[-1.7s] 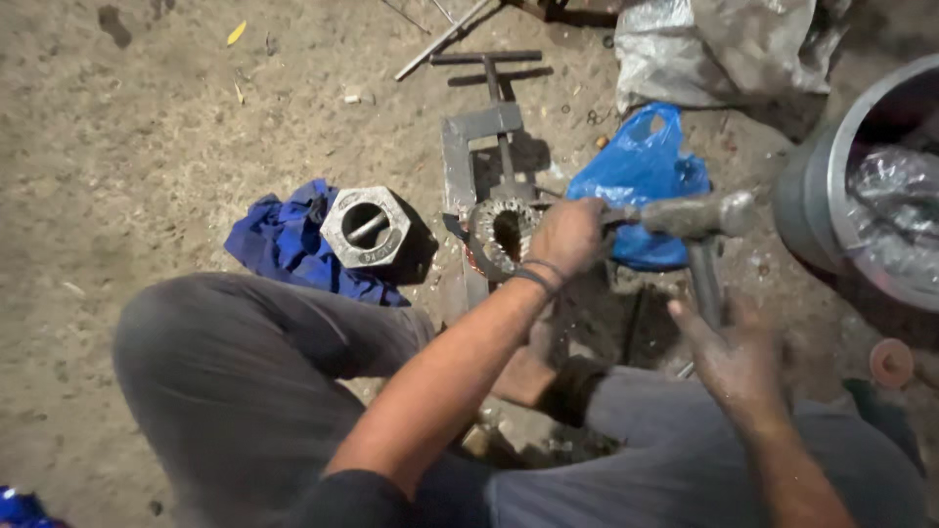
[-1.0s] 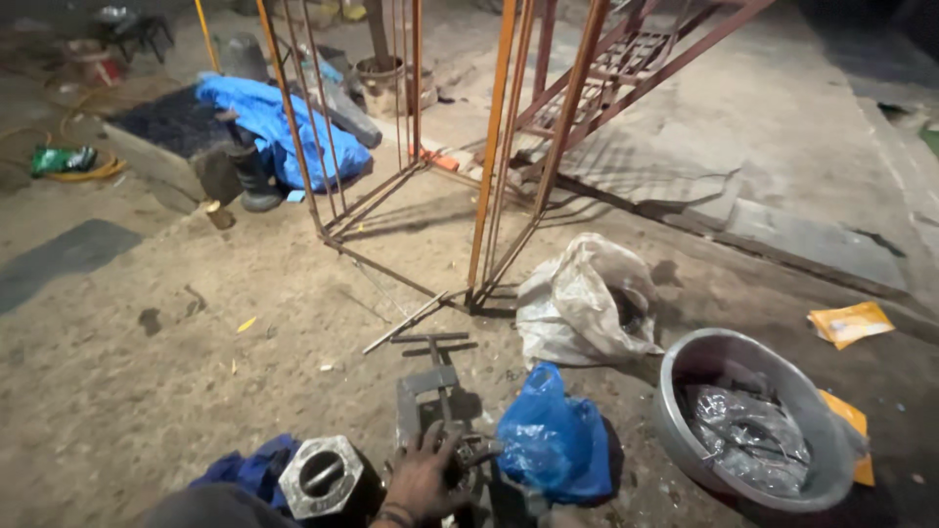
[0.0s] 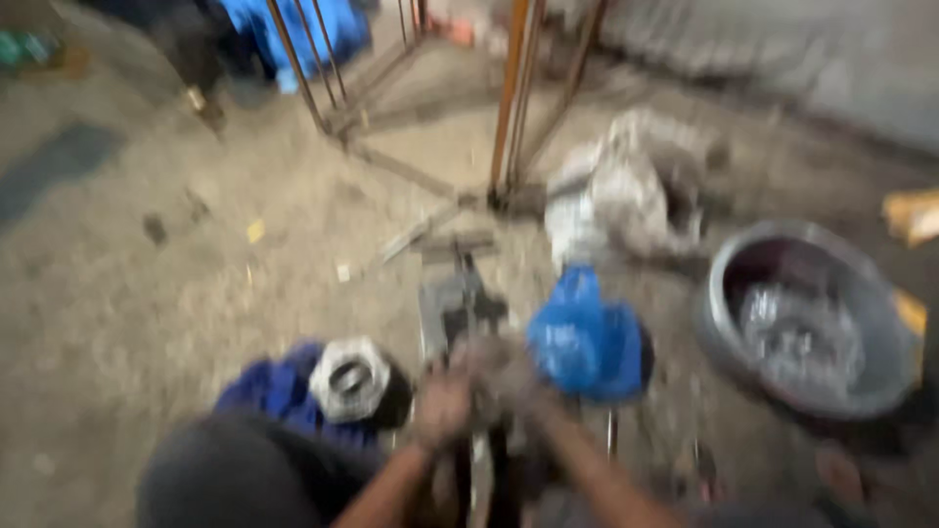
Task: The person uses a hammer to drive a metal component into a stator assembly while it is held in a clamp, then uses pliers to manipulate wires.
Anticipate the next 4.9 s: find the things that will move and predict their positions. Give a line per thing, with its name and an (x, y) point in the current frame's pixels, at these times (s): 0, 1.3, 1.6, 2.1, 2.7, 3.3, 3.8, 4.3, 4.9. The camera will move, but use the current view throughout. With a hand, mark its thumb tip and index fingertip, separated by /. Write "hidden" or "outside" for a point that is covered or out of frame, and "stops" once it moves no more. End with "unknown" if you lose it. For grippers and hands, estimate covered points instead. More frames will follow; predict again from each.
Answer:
steel hammer: hidden hidden hidden hidden (584, 447) (584, 447) (579, 442) (573, 331) (533, 298)
thin metal punch: hidden hidden hidden hidden (521, 303) (447, 318) (463, 327) (467, 339) (471, 340)
ring-shaped slotted stator: (477, 384) (455, 364) (458, 372) (456, 369) (466, 387) (454, 380) stops
blue plastic bag: (584, 340) (584, 340) (584, 340) (588, 319) (559, 319) stops
left hand: (491, 391)/(485, 340) (430, 334)/(434, 325) (439, 344)/(437, 334) (441, 344)/(433, 331) (459, 359)/(447, 339) (471, 330)/(465, 320) (469, 343)/(465, 333) (462, 354)/(470, 329) (463, 359)/(469, 339)
right hand: (460, 357)/(472, 374) (498, 335)/(495, 325) (503, 332)/(505, 331) (512, 329)/(508, 320) (540, 288)/(547, 284) (573, 375)/(581, 363) (586, 451)/(589, 451) (587, 334)/(583, 349) (573, 326)/(565, 356)

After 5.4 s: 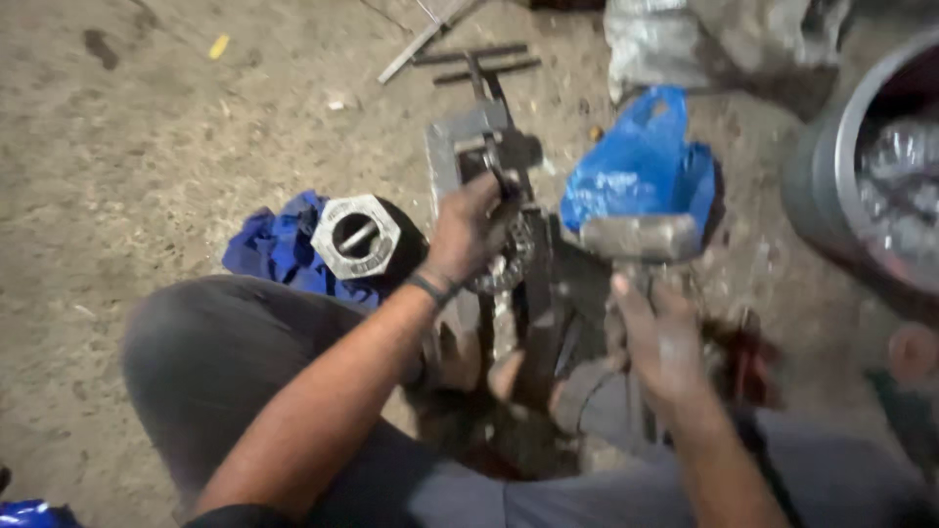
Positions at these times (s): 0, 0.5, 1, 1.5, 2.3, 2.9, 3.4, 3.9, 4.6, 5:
steel hammer: (638, 279) (665, 265) (550, 300) (616, 259) (552, 290) (623, 300) (631, 280) (576, 258) (601, 258) (625, 256)
thin metal punch: (491, 173) (528, 216) (522, 205) (522, 219) (509, 191) (500, 168) (520, 215) (511, 208) (519, 217) (515, 223)
left hand: (513, 208)/(509, 193) (507, 239)/(526, 215) (508, 235)/(528, 211) (507, 242)/(524, 220) (517, 241)/(527, 202) (524, 211)/(523, 193) (511, 217)/(508, 206) (505, 233)/(516, 212) (507, 235)/(515, 213) (511, 238)/(512, 218)
right hand: (618, 284)/(613, 309) (640, 273)/(639, 305) (556, 310)/(572, 312) (611, 271)/(607, 293) (543, 294)/(543, 308) (616, 285)/(614, 291) (605, 273)/(610, 275) (560, 279)/(570, 260) (580, 282)/(594, 290) (599, 262)/(597, 277)

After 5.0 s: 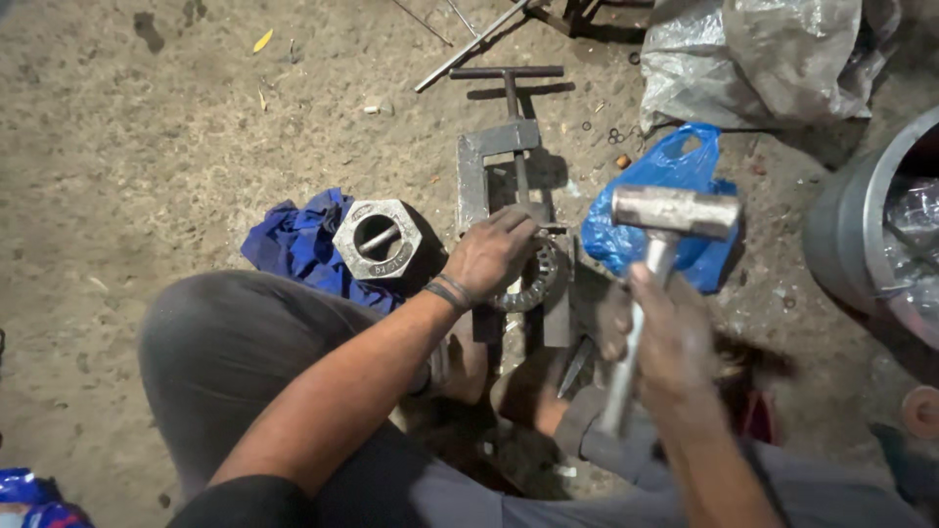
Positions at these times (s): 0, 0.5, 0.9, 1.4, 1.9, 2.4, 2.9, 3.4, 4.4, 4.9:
steel hammer: (656, 264) (627, 289) (616, 281) (607, 306) (624, 276) (624, 276) (648, 265) (639, 267) (624, 263) (646, 249)
thin metal punch: (540, 230) (546, 224) (546, 226) (543, 222) (553, 202) (566, 177) (542, 197) (531, 194) (545, 219) (547, 227)
left hand: (535, 244)/(537, 226) (539, 239)/(530, 227) (533, 244)/(538, 215) (520, 243)/(527, 214) (513, 253)/(521, 229) (556, 215)/(565, 188) (546, 222)/(547, 208) (536, 220)/(536, 204) (537, 246)/(549, 223) (530, 248)/(547, 220)
right hand: (624, 272)/(620, 287) (599, 291)/(610, 302) (590, 295)/(600, 298) (579, 301)/(595, 296) (478, 210)/(501, 234) (608, 159)/(600, 176) (619, 288)/(623, 282) (629, 270)/(645, 280) (597, 257)/(618, 258) (623, 258)/(626, 286)

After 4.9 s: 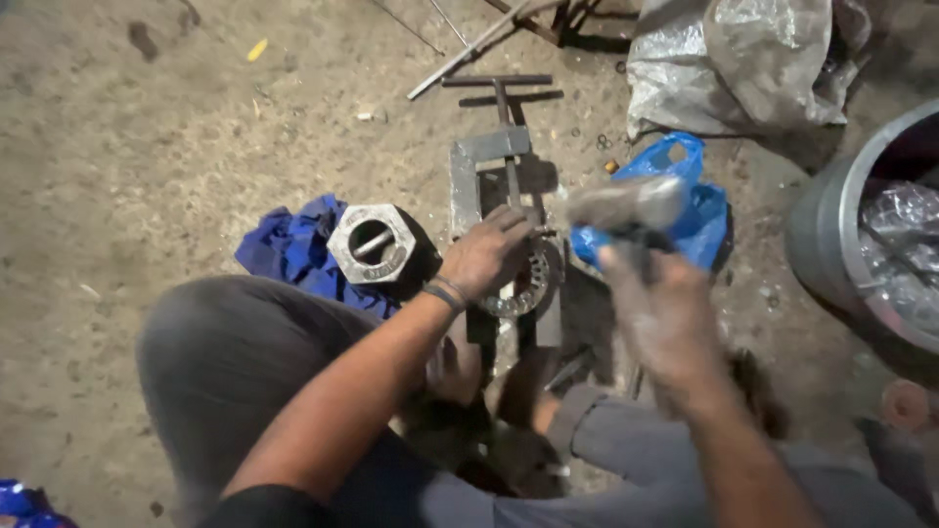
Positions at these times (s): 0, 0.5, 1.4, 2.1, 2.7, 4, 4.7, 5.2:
steel hammer: (631, 249) (627, 260) (648, 292) (579, 294) (699, 261) (640, 276) (697, 260) (729, 240)
thin metal punch: (536, 230) (535, 231) (509, 213) (536, 225) (537, 229) (512, 177) (538, 231) (532, 222)
left hand: (519, 251)/(536, 224) (525, 249)/(538, 229) (523, 230)/(516, 223) (519, 246)/(534, 225) (530, 244)/(532, 231) (520, 203)/(521, 189) (521, 250)/(540, 225) (530, 230)/(534, 213)
right hand: (608, 258)/(613, 286) (603, 273)/(601, 301) (629, 289)/(629, 308) (574, 297)/(594, 297) (650, 273)/(638, 301) (621, 277)/(623, 299) (663, 274)/(654, 282) (691, 251)/(678, 280)

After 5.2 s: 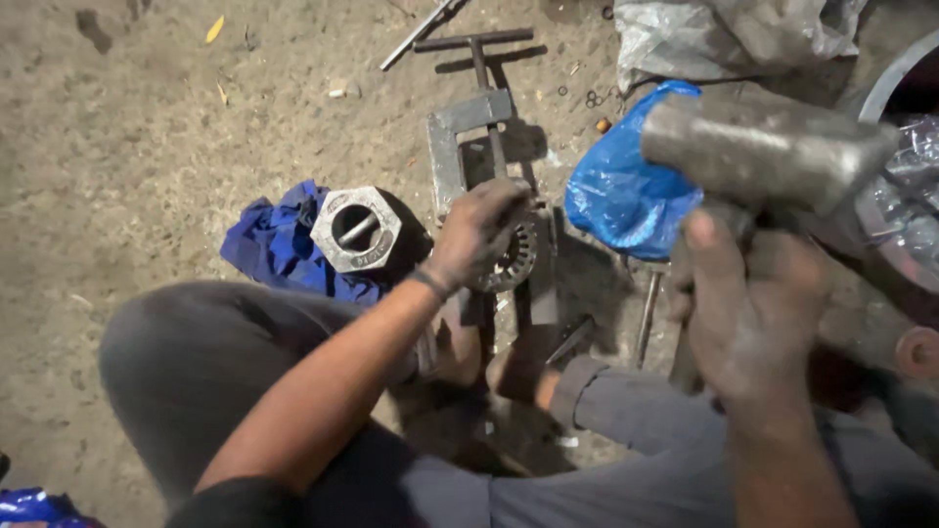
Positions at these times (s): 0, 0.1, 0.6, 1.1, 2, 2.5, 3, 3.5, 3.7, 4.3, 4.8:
steel hammer: (731, 208) (719, 232) (662, 248) (661, 247) (678, 229) (623, 211) (581, 212) (615, 224) (596, 230) (591, 289) (558, 305)
thin metal punch: (521, 197) (483, 160) (502, 183) (495, 166) (521, 186) (523, 186) (508, 191) (512, 195) stops
left hand: (519, 206)/(522, 187) (501, 185)/(504, 171) (497, 191)/(500, 178) (511, 176)/(521, 175) (523, 204)/(522, 182) (526, 202)/(515, 196) (523, 205)/(520, 192) (517, 207)/(512, 200) (514, 207)/(511, 196) (526, 290)/(478, 182) (522, 290)/(477, 188)
right hand: (687, 225)/(674, 255) (686, 235)/(677, 262) (642, 249)/(643, 271) (644, 247)/(639, 269) (626, 246)/(626, 242) (588, 224)/(586, 261) (565, 217)/(569, 242) (575, 219)/(583, 237) (571, 233)/(578, 246) (590, 300)/(592, 296) (529, 196)/(537, 186)

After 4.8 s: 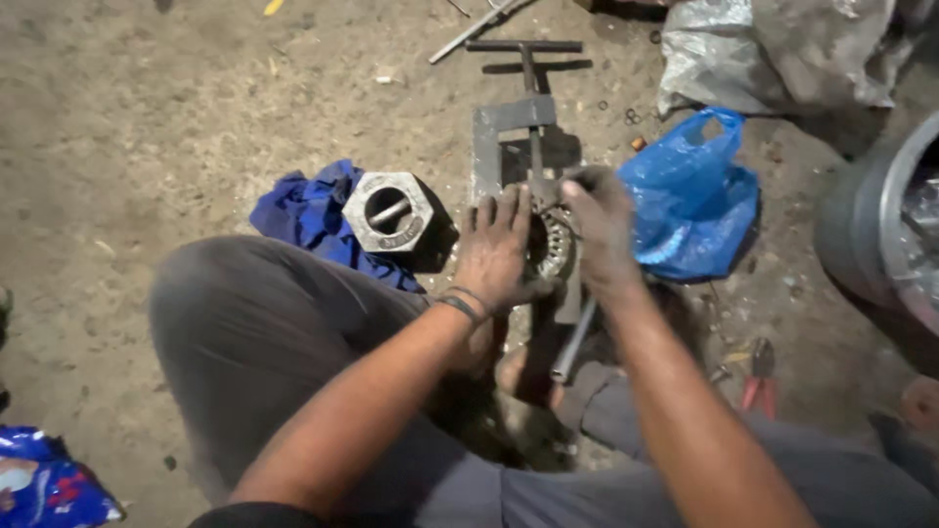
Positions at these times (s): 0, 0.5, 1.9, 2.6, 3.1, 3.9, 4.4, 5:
steel hammer: (587, 311) (587, 311) (585, 308) (614, 286) (825, 228) (630, 248) (651, 229) (657, 223)
thin metal punch: (558, 198) hidden (555, 193) (535, 182) (567, 198) (586, 209) (580, 208) (575, 208)
left hand: (550, 291)/(521, 188) (549, 291)/(525, 189) (554, 209)/(560, 198) (549, 208)/(536, 204) (566, 219)/(569, 202) (568, 220)/(579, 204) stops
right hand: (569, 202)/(577, 194) (806, 25)/(773, 73) (598, 303)/(612, 302) (601, 286)/(602, 289) (758, 255)/(762, 232) (626, 265)/(629, 275) (639, 247)/(645, 266) (639, 254)/(640, 273)

